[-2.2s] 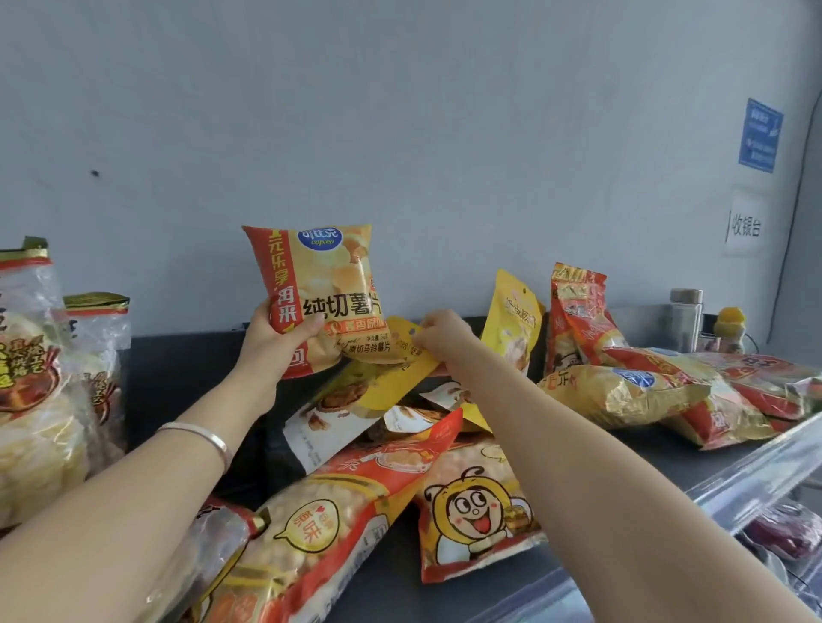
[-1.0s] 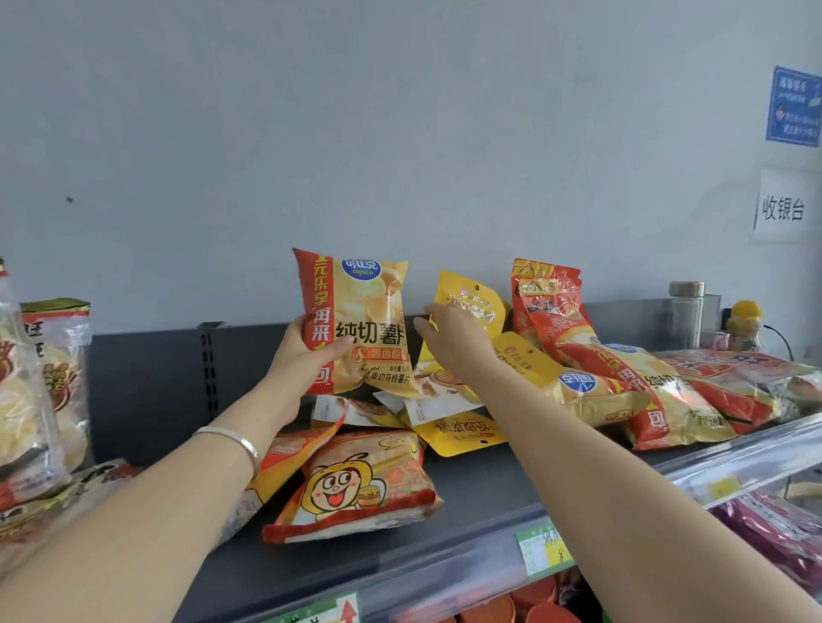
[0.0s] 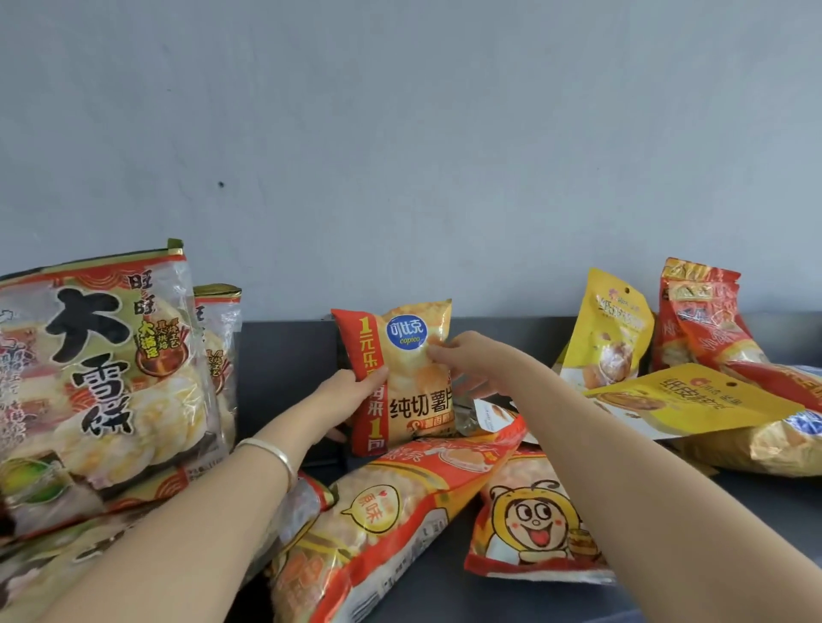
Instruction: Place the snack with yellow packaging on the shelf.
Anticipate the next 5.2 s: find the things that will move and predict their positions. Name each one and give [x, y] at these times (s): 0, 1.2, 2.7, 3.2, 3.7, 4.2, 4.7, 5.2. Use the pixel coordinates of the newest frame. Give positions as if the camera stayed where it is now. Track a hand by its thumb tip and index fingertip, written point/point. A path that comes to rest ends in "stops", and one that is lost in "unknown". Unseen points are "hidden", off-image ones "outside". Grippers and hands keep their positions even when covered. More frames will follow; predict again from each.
yellow potato chip bag with red stripe: [399, 376] [381, 397] hidden hidden hidden hidden hidden hidden
left hand: [389, 364]/[376, 381] outside unknown
right hand: [424, 347]/[437, 359] outside unknown

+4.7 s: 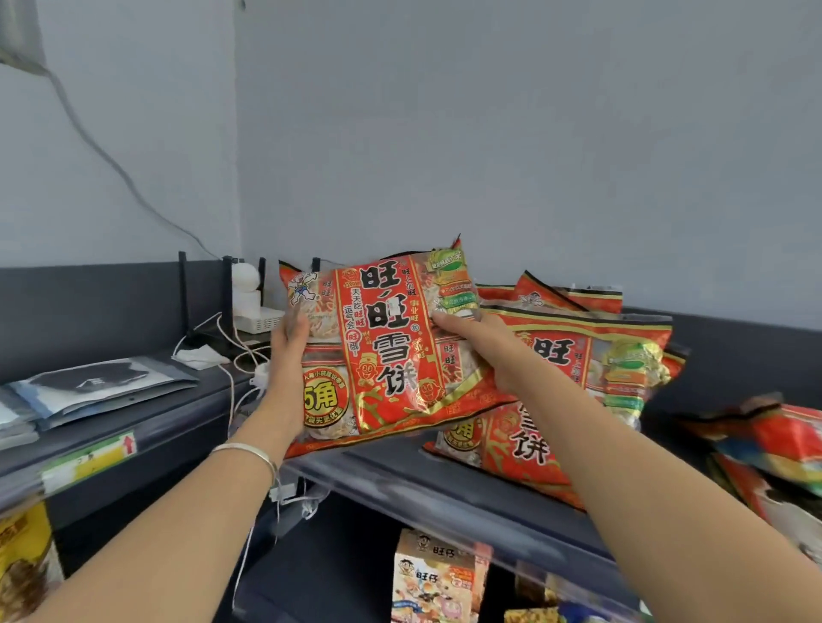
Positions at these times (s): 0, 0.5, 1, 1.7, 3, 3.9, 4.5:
large red rice cracker bag: [383, 347] [569, 407] [559, 409] [505, 399] [483, 407] [495, 413] [472, 402]
large red rice cracker bag: [550, 292] [550, 292] [550, 292] [550, 292] [544, 315] [553, 308] [609, 341]
left hand: [307, 310]/[307, 311] [470, 356]/[444, 326] [554, 453]/[498, 367] [504, 356]/[491, 320] [541, 310]/[517, 321] [564, 293]/[555, 295] [789, 376]/[772, 373]
right hand: [426, 318]/[436, 323] [621, 390]/[639, 376] [605, 408]/[626, 405] [627, 372]/[611, 373] [539, 283]/[535, 288] [567, 292]/[563, 298] outside

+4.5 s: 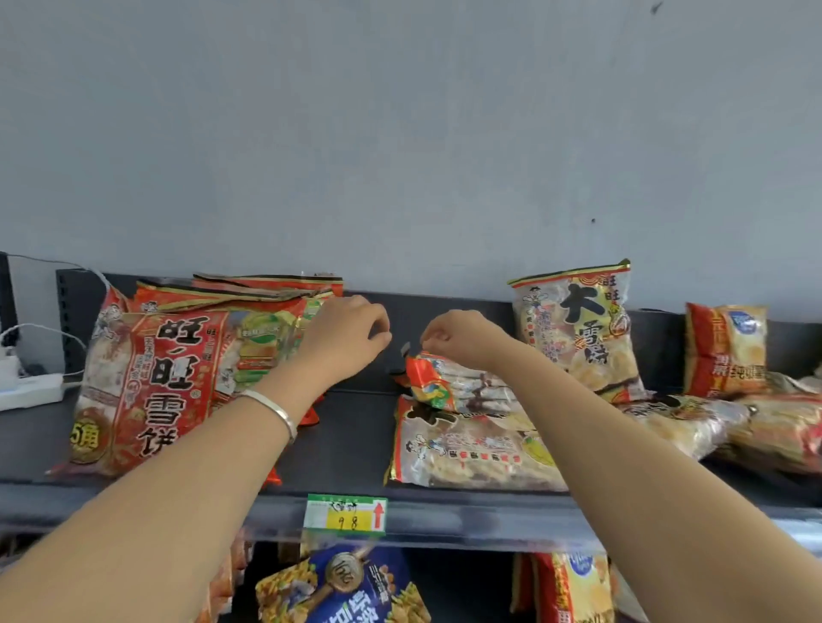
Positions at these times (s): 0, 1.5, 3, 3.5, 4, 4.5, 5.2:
small red rice cracker bag: [456, 383] [465, 379] [473, 327] [435, 311] [436, 338] [433, 342] [430, 348]
left hand: [389, 327]/[387, 327] [440, 368]/[414, 338] [395, 326]/[380, 331] [421, 290]/[378, 301] [402, 303]/[370, 293] [394, 316]/[384, 312] [394, 333]/[362, 318]
right hand: [424, 341]/[420, 345] [494, 370]/[502, 333] [526, 319]/[528, 325] [475, 344]/[470, 347] [466, 342]/[470, 340] [467, 333]/[474, 340] [474, 358]/[494, 358]

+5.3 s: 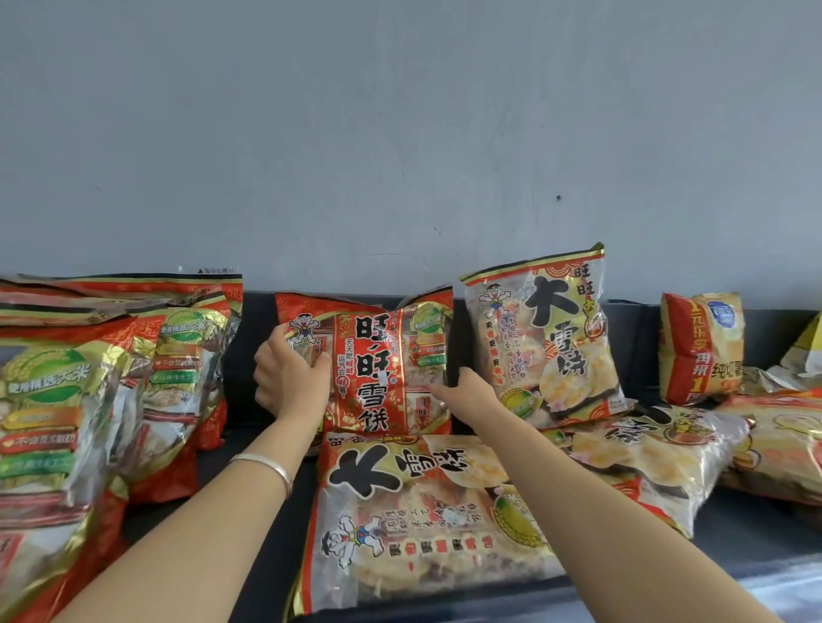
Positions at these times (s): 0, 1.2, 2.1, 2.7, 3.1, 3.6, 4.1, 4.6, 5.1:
white snow cracker bag: [543, 339] [543, 339] [543, 339] [543, 339] [543, 339] [543, 339] [543, 339] [576, 363] [558, 368]
white snow cracker bag: [655, 460] [655, 460] [655, 460] [631, 466] [607, 448] [604, 459] [601, 506] [600, 515] [600, 515]
white snow cracker bag: [430, 516] [423, 509] [381, 517] stops
left hand: [324, 351]/[280, 325] [548, 565]/[518, 474] [494, 543]/[493, 512] [708, 484]/[666, 449] [676, 489]/[675, 415] [664, 498]/[678, 424] [657, 477]/[608, 454] [554, 385]/[510, 346] [527, 333]/[493, 329]
right hand: [432, 380]/[461, 369] [576, 510]/[566, 473] [528, 502]/[524, 513] [715, 427]/[688, 414] [711, 420]/[685, 399] [674, 417]/[668, 417] [643, 448]/[637, 451] [615, 372]/[616, 377] [586, 330]/[577, 349]

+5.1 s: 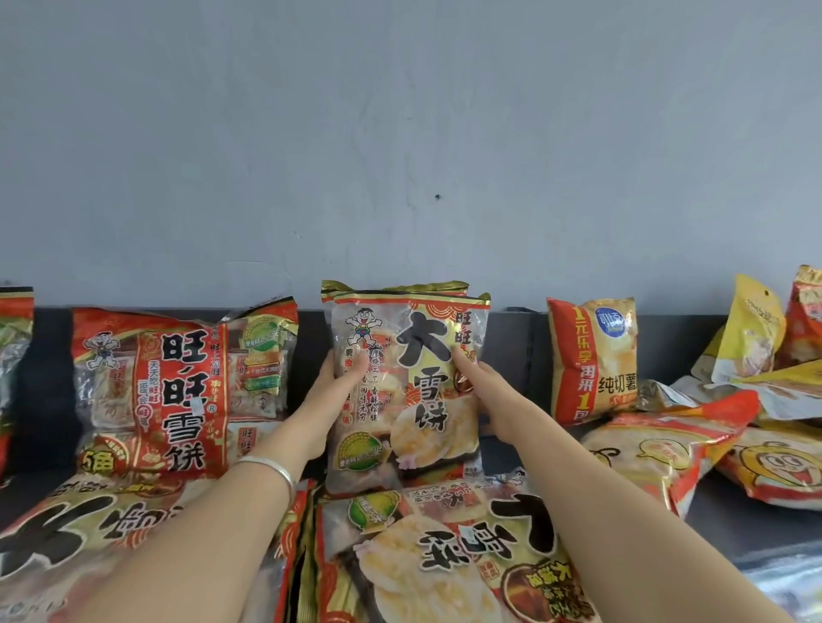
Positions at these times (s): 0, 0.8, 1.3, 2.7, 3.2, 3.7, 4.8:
white snow cracker bag: [406, 389] [448, 390] [448, 390] hidden hidden hidden hidden
white snow cracker bag: [450, 559] [437, 579] [443, 587] [440, 407] [444, 412] [452, 413] [452, 413]
white snow cracker bag: [109, 546] [109, 546] [109, 546] [109, 546] [109, 546] [109, 546] [202, 567]
left hand: [371, 348]/[353, 343] [378, 424]/[318, 393] [424, 510]/[387, 430] [401, 428]/[363, 384] [443, 453]/[371, 377] [318, 478]/[307, 430] [45, 558]/[13, 510]
right hand: [445, 344]/[453, 364] [414, 499]/[438, 502] [421, 446]/[417, 451] [501, 365]/[518, 339] [484, 409]/[513, 361] [395, 458]/[384, 406] [95, 481]/[175, 477]

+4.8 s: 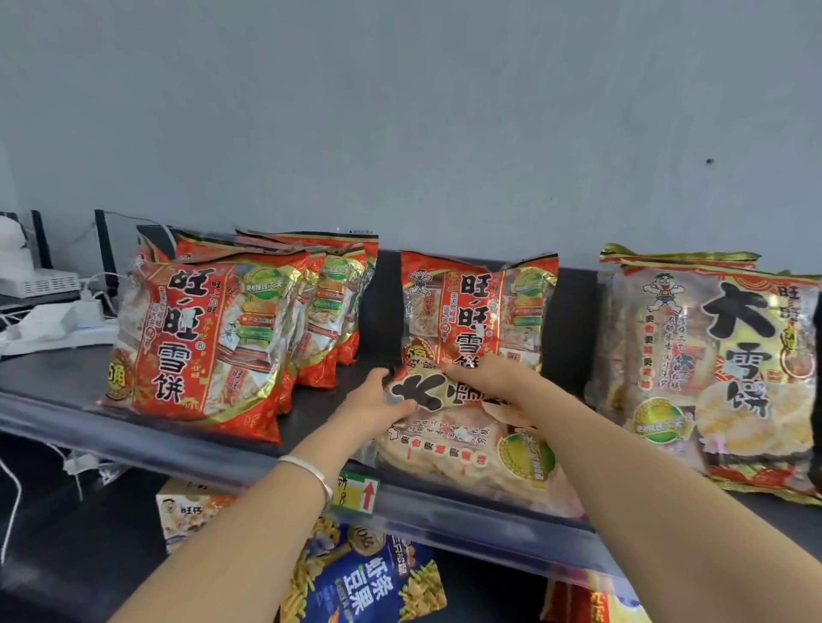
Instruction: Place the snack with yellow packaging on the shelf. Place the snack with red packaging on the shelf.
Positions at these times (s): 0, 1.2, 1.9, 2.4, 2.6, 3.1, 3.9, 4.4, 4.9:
white snow cracker bag: [475, 443] [683, 399] [628, 385] [628, 385] [628, 385] [628, 385] [628, 385] hidden hidden
left hand: [418, 400]/[387, 371] [750, 441]/[670, 341] outside outside outside outside outside outside outside
right hand: [438, 363]/[465, 377] [813, 375]/outside outside outside outside outside outside outside outside

